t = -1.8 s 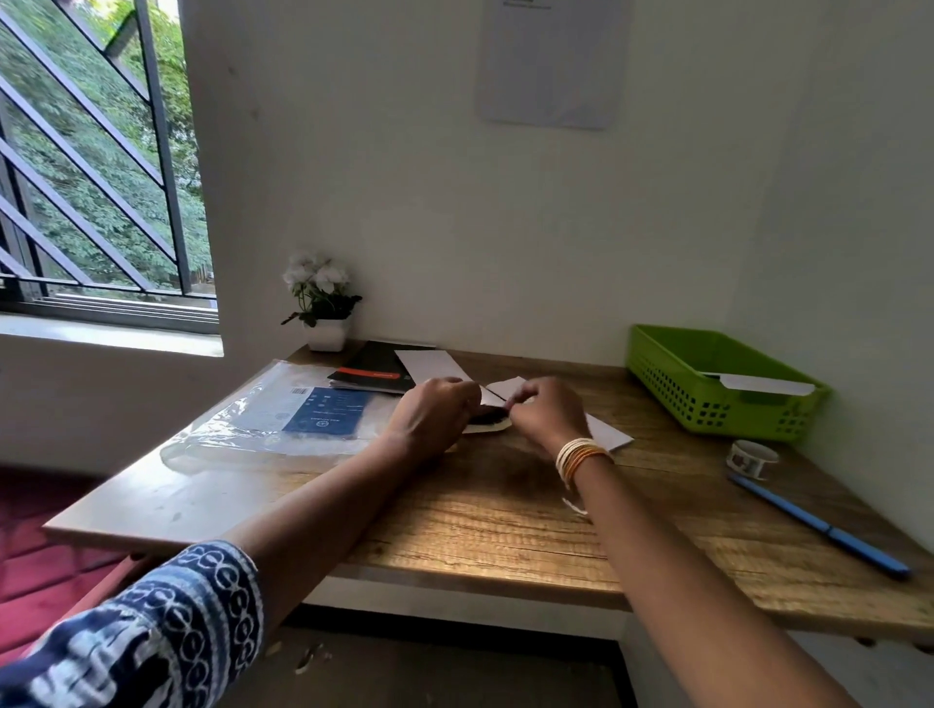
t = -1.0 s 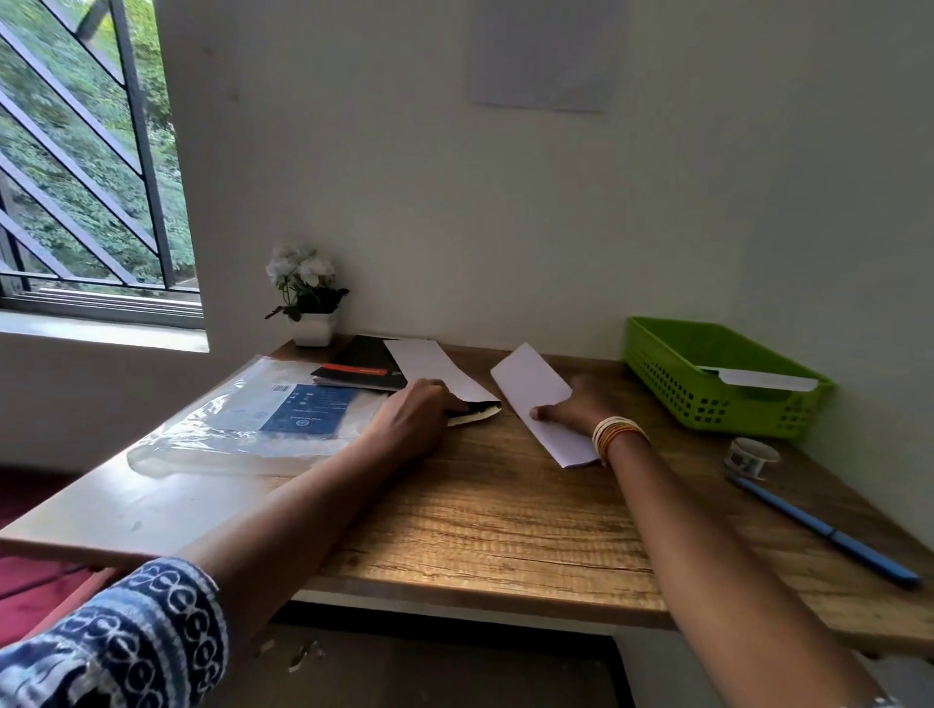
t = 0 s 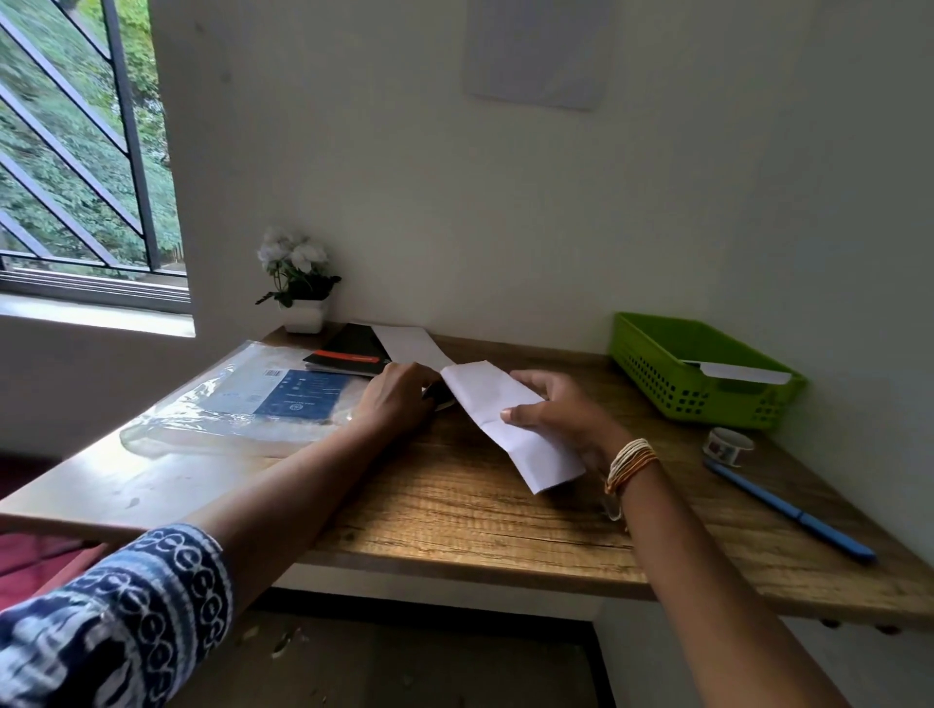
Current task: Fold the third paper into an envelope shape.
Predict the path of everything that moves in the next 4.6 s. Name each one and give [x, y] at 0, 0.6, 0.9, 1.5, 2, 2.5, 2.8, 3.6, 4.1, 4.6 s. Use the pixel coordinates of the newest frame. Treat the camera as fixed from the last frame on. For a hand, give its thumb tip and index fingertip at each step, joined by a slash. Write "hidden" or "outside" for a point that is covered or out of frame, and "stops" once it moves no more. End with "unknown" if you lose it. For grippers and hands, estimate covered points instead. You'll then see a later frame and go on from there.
white envelope: [416, 350] [423, 353] [423, 353] [436, 353] [440, 357] [448, 358] [452, 357] [467, 370] [462, 374] [459, 372]
folded white paper: [506, 423] [496, 434] [496, 429] [481, 419] [476, 406] [466, 397] [464, 392] hidden hidden hidden
left hand: [431, 395]/[440, 384] [429, 387]/[455, 376] [430, 392]/[452, 373] [440, 387]/[453, 344] [447, 384]/[457, 339] [445, 383]/[454, 336] [453, 385]/[462, 336] [452, 388]/[459, 348] [464, 401]/[470, 394] [472, 416]/[479, 411]
right hand: [498, 419]/[508, 378] [487, 426]/[491, 413] [486, 417]/[489, 410] [474, 394]/[508, 380] [503, 397]/[488, 391] [486, 407]/[479, 386] [484, 393]/[489, 380] [497, 429]/[486, 388] [499, 408]/[498, 407] [479, 409]/[478, 415]

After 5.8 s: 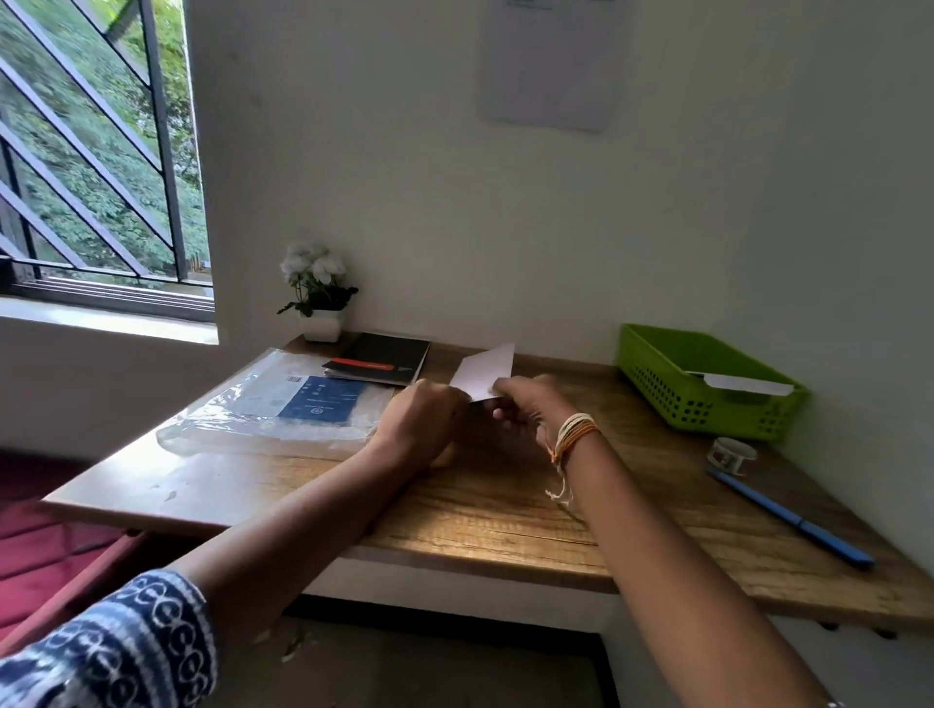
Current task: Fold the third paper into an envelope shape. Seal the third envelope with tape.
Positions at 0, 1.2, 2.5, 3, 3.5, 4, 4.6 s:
white envelope: [483, 374] [525, 425] [561, 436] stops
patterned tape roll: [731, 455] [731, 455] [590, 401] [583, 400] [558, 388] [561, 393] [571, 398]
left hand: [471, 404]/[471, 411] [458, 418]/[450, 415] [569, 401]/[584, 383] [568, 410]/[577, 386] [574, 405]/[563, 387] [571, 412]/[571, 399] [575, 419]/[578, 400]
right hand: [492, 387]/[491, 394] [577, 440]/[599, 424] [602, 402]/[591, 400] [599, 396]/[589, 391] [575, 403]/[573, 379] [578, 395]/[577, 388] [604, 377]/[605, 376]

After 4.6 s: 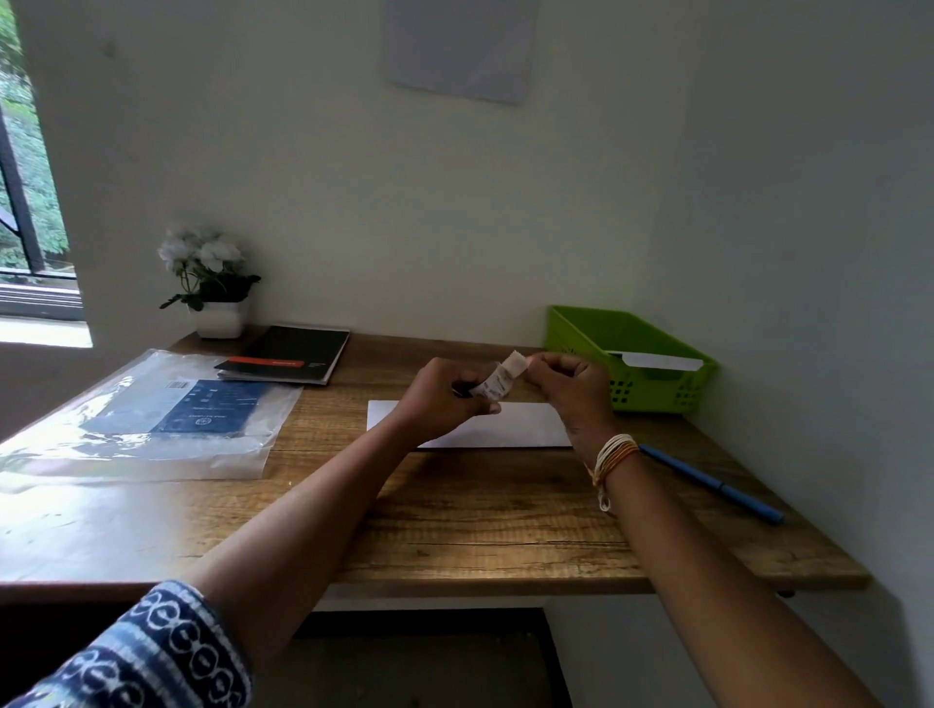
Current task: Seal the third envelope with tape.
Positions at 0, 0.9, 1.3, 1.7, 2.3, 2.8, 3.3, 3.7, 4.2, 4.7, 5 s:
patterned tape roll: [492, 387] [620, 426] [615, 433] stops
small piece of tape: [515, 363] [659, 385] [649, 387] [576, 395] [559, 418] [558, 413] [541, 401] [553, 392] [557, 405] [559, 415] [558, 417]
left hand: [496, 409]/[500, 388] [622, 439]/[618, 416] [606, 426]/[604, 406] [523, 437]/[508, 401] [515, 444]/[510, 406] [514, 444]/[509, 406] [532, 390]/[519, 403] [545, 389]/[550, 395] [551, 391]/[554, 392] [554, 432]/[544, 404] [553, 437]/[546, 408]
right hand: [525, 363]/[525, 362] [658, 385]/[662, 389] [652, 393]/[656, 392] [587, 386]/[586, 386] [567, 414]/[563, 414] [567, 414]/[562, 411] [552, 402]/[552, 399] [554, 400]/[557, 400] [562, 398]/[559, 393] [562, 409]/[563, 411] [564, 409]/[564, 411]

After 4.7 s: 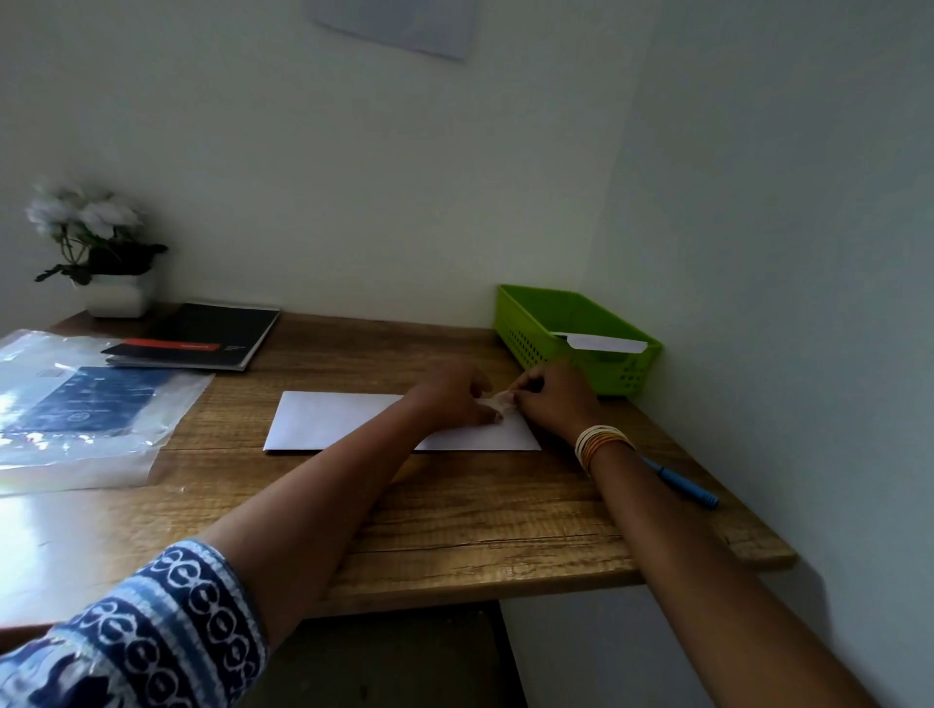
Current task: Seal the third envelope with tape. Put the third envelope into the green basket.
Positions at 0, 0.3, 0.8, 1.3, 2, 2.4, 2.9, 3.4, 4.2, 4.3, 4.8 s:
white envelope: [401, 420] [401, 420] [401, 420] [401, 420] [401, 420] [401, 420] [401, 420] [403, 434] [534, 314] [562, 306] [607, 311]
small piece of tape: [504, 400] [503, 401] [503, 399] [503, 399] [501, 405] [506, 403] [504, 404] [484, 386] [482, 257] hidden hidden
left hand: [497, 418]/[488, 388] [496, 423]/[490, 393] [498, 416]/[495, 389] [497, 419]/[496, 384] [495, 415]/[489, 394] [498, 420]/[488, 395] [493, 426]/[470, 393] [443, 395]/[408, 388] [504, 313]/[495, 341] [524, 306]/[514, 322] [575, 305]/[563, 318]
right hand: [506, 394]/[507, 395] [508, 394]/[508, 395] [514, 390]/[512, 398] [510, 392]/[509, 394] [499, 403]/[505, 399] [509, 394]/[511, 388] [503, 408]/[499, 399] [502, 385]/[511, 357] [571, 314]/[575, 310] [591, 297]/[600, 293] [616, 300]/[624, 291]

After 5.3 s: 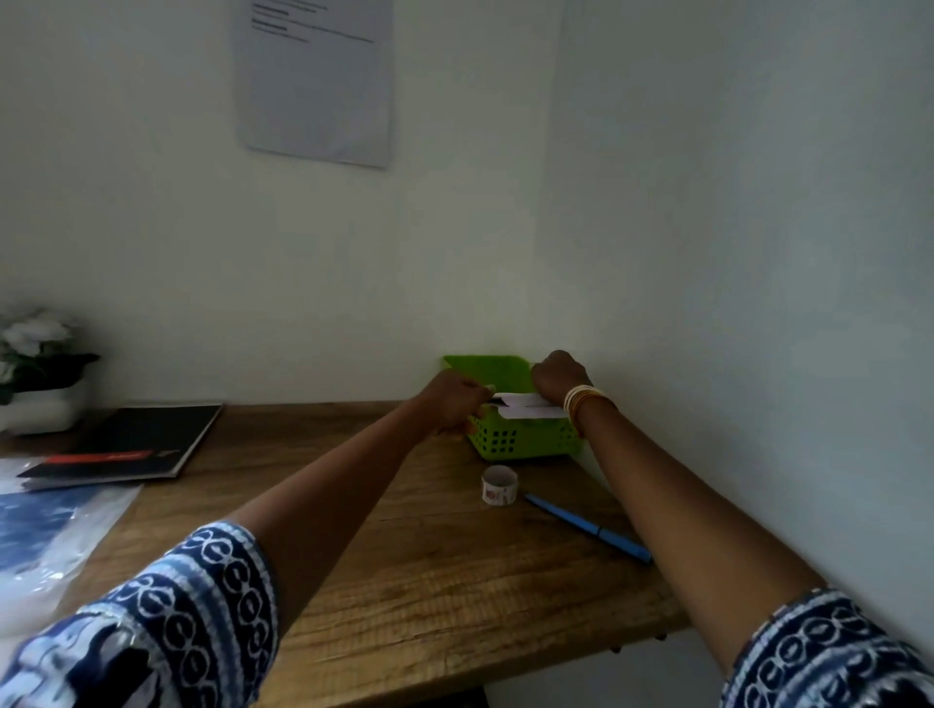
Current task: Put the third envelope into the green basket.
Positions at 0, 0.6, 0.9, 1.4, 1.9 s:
patterned tape roll: [499, 486] [501, 488] [484, 489] [377, 434] [380, 407]
blue pen: [588, 527] [545, 540] [553, 527] [422, 444] [392, 394]
left hand: [492, 386]/[485, 400] [495, 512]/[498, 494] [477, 492]/[481, 479] [379, 448]/[372, 443] [376, 414]/[369, 405]
right hand: [533, 367]/[542, 370] [536, 515]/[562, 499] [557, 509]/[566, 501] [436, 444]/[442, 440] [410, 409]/[428, 404]

